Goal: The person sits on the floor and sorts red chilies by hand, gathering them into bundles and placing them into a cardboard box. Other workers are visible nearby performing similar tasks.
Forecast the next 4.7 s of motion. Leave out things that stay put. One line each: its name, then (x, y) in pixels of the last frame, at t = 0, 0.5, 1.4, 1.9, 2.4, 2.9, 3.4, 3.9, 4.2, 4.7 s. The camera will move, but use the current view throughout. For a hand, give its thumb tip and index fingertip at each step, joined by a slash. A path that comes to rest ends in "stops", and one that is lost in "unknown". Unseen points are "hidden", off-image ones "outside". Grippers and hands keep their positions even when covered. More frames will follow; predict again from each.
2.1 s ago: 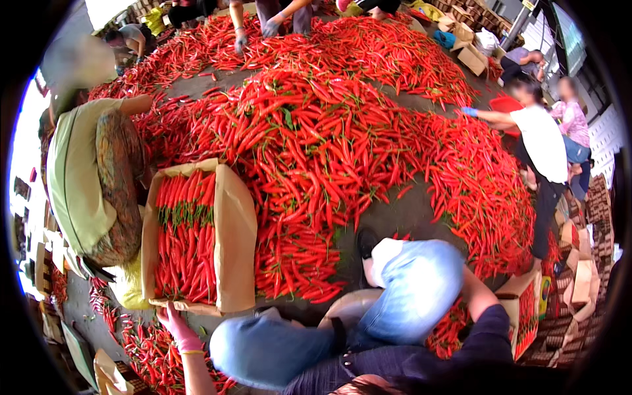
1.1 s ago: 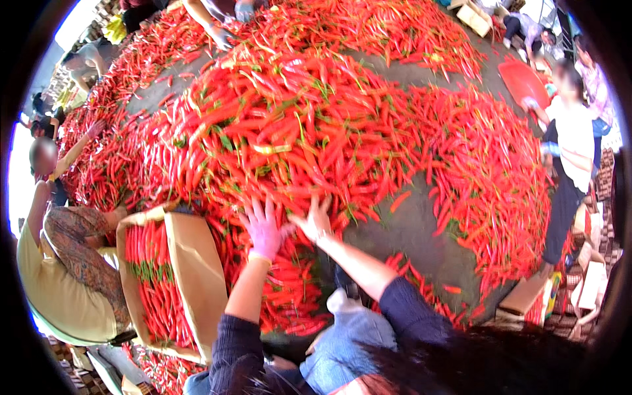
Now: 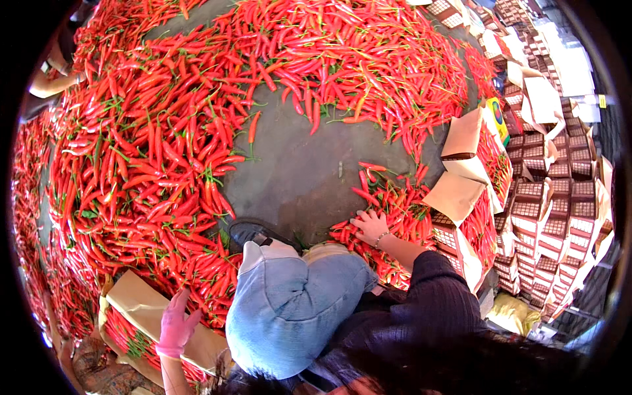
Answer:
left hand: (198, 314)/(185, 291) (192, 352)/(177, 331) (184, 358)/(162, 352) (200, 360)/(179, 358) (152, 366)/(145, 368) (134, 355)/(134, 354) (150, 373)/(148, 368) (149, 376)/(149, 374) (142, 368)/(143, 367) (158, 387)/(149, 382)
right hand: (358, 235)/(353, 221) (396, 191)/(399, 188) (331, 166)/(318, 151) (166, 326)/(160, 321) (120, 309)/(115, 312) (122, 339)/(120, 343) (136, 328)/(133, 329) (121, 352)/(119, 354) (117, 339)/(114, 343) (125, 325)/(123, 324)

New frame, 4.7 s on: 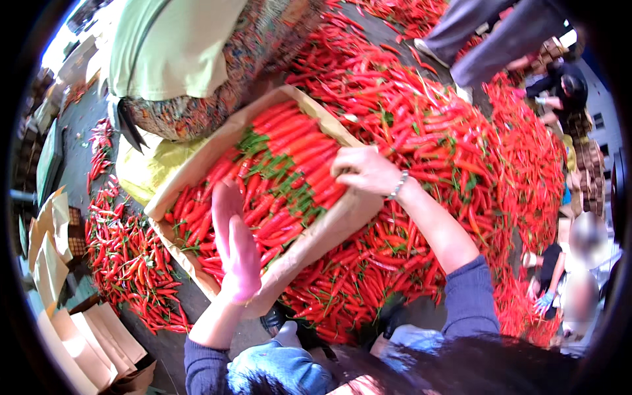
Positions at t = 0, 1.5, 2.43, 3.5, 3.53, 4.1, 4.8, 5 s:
bundle of red chilies: hidden hidden hidden (337, 302) (338, 303) (389, 294) (360, 292) (367, 303)
left hand: (237, 220)/(231, 185) (326, 317)/(324, 306) (387, 307)/(389, 290) (345, 304)/(338, 303) (346, 305)/(339, 305) (394, 311)/(392, 298) (360, 284)/(360, 276) (373, 293)/(373, 287)
right hand: (340, 180)/(339, 174) (369, 293)/(372, 289) (416, 298)/(418, 292) (416, 315)/(419, 310) (412, 315)/(415, 309) (411, 310)/(416, 304) (417, 290)/(424, 276) (419, 270)/(432, 263)

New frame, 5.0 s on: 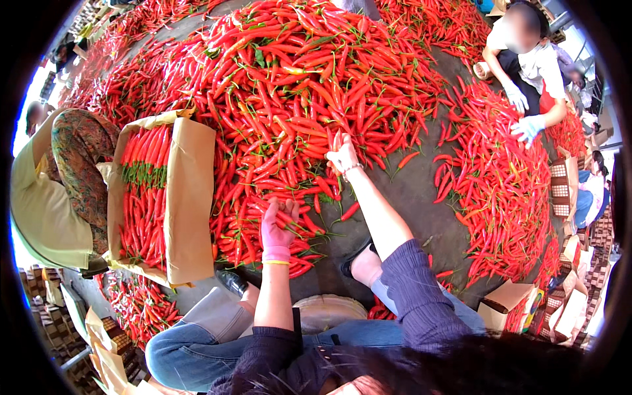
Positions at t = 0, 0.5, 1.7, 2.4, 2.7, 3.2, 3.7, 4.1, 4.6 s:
bundle of red chilies: (279, 215) (251, 223) (267, 221) (335, 187) (310, 206) (325, 195) (296, 208) (278, 213) (271, 233)
handful of orange-red chilies: (338, 139) (383, 150) (442, 200) hidden hidden hidden hidden hidden hidden
few orange-red chilies: hidden hidden hidden hidden hidden hidden (358, 96) (404, 74) hidden
left hand: (273, 203)/(274, 198) (237, 208)/(241, 203) (246, 208)/(259, 200) (345, 190)/(344, 188) (305, 194)/(313, 194) (331, 195)/(329, 190) (285, 202)/(287, 186) (270, 209)/(273, 194) (260, 226)/(260, 213)
right hand: (327, 154)/(337, 138) (372, 156)/(373, 135) (437, 209)/(433, 200) (343, 206)/(338, 202) (359, 179)/(355, 173) (335, 203)/(331, 186) (357, 108)/(356, 93) (406, 58)/(407, 55) (313, 128)/(311, 125)

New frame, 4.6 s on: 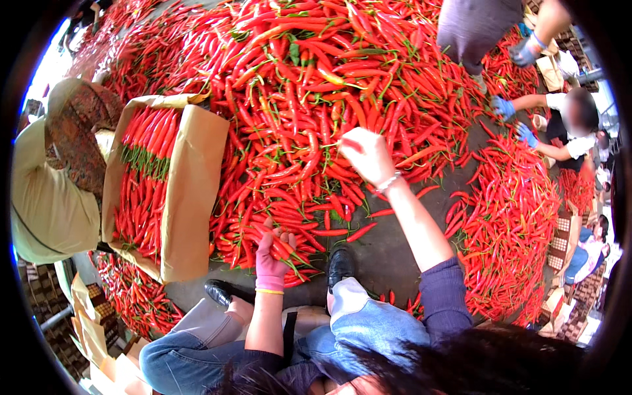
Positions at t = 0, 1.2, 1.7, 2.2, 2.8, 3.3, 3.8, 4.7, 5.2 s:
bundle of red chilies: (275, 244) (249, 256) (233, 263) (260, 293) (195, 251) (187, 310) (191, 311) (192, 326) (240, 303)
small handful of red chilies: (351, 146) (302, 170) (305, 186) (270, 234) hidden hidden (210, 255) (231, 294) (266, 267)
left hand: (266, 236)/(267, 221) (245, 249)/(243, 231) (241, 264)/(231, 256) (275, 303)/(271, 296) (199, 261)/(196, 242) (189, 317)/(188, 306) (199, 314)/(195, 305) (200, 323)/(192, 318) (236, 300)/(236, 298)
right hand: (343, 147)/(341, 143) (304, 185)/(300, 169) (306, 198)/(300, 181) (283, 244)/(275, 235) (235, 251)/(225, 250) (207, 257)/(204, 252) (216, 252)/(213, 248) (235, 289)/(231, 286) (270, 277)/(262, 263)

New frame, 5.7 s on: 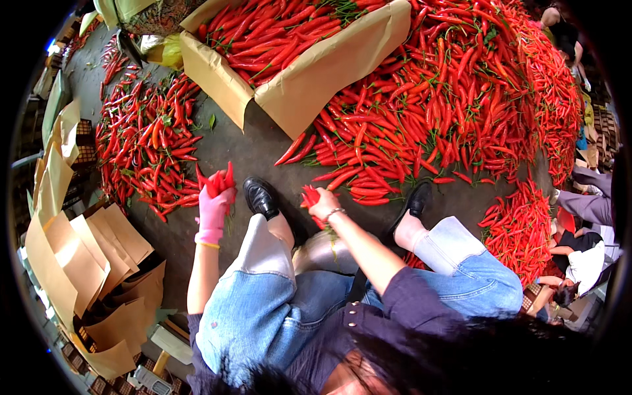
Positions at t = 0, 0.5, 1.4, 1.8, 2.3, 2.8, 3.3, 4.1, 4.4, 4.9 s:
bundle of red chilies: (217, 184) (249, 189) (365, 192) (365, 190) (278, 212) (324, 195) (336, 194) (360, 207) (360, 208) (378, 205)
left hand: (231, 189)/(225, 172) (250, 201)/(252, 190) (361, 200)/(360, 184) (361, 196)/(362, 173) (287, 206)/(298, 199) (327, 198)/(327, 191) (344, 197)/(343, 186) (367, 212)/(368, 203) (367, 211)/(367, 204) (388, 210)/(380, 194)
right hand: (309, 211)/(311, 195) (256, 201)/(255, 184) (345, 203)/(348, 193) (346, 198)/(349, 187) (281, 202)/(281, 194) (323, 198)/(320, 193) (335, 199)/(336, 190) (359, 206)/(365, 198) (363, 209)/(359, 202) (377, 207)/(375, 201)

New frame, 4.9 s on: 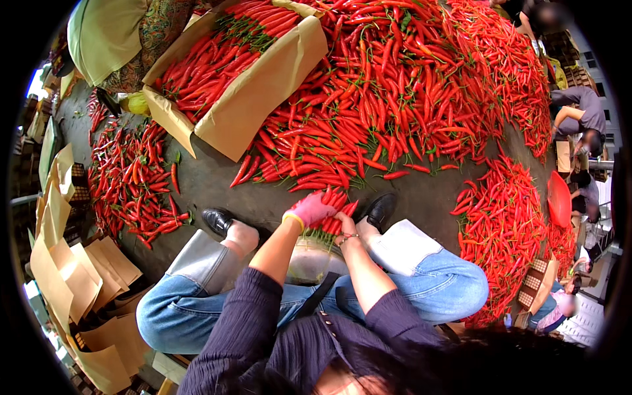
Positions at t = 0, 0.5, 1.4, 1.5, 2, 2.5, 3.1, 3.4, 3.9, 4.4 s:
bundle of red chilies: (331, 210) (307, 210) (342, 193) (334, 203) (326, 203) (317, 177) (322, 233) (318, 239) (323, 236) (213, 57)
left hand: (336, 212)/(329, 200) (300, 207)/(306, 201) (340, 194)/(335, 181) (333, 202)/(325, 191) (321, 197)/(322, 191) (311, 175)/(316, 166) (318, 215)/(330, 228) (315, 219)/(327, 234) (320, 221)/(328, 231) (213, 58)/(226, 54)
right hand: (333, 213)/(330, 209) (300, 213)/(305, 197) (345, 192)/(337, 179) (337, 198)/(331, 184) (324, 192)/(330, 185) (319, 182)/(320, 158) (322, 220)/(319, 230) (318, 227)/(314, 240) (322, 229)/(315, 239) (222, 57)/(206, 50)

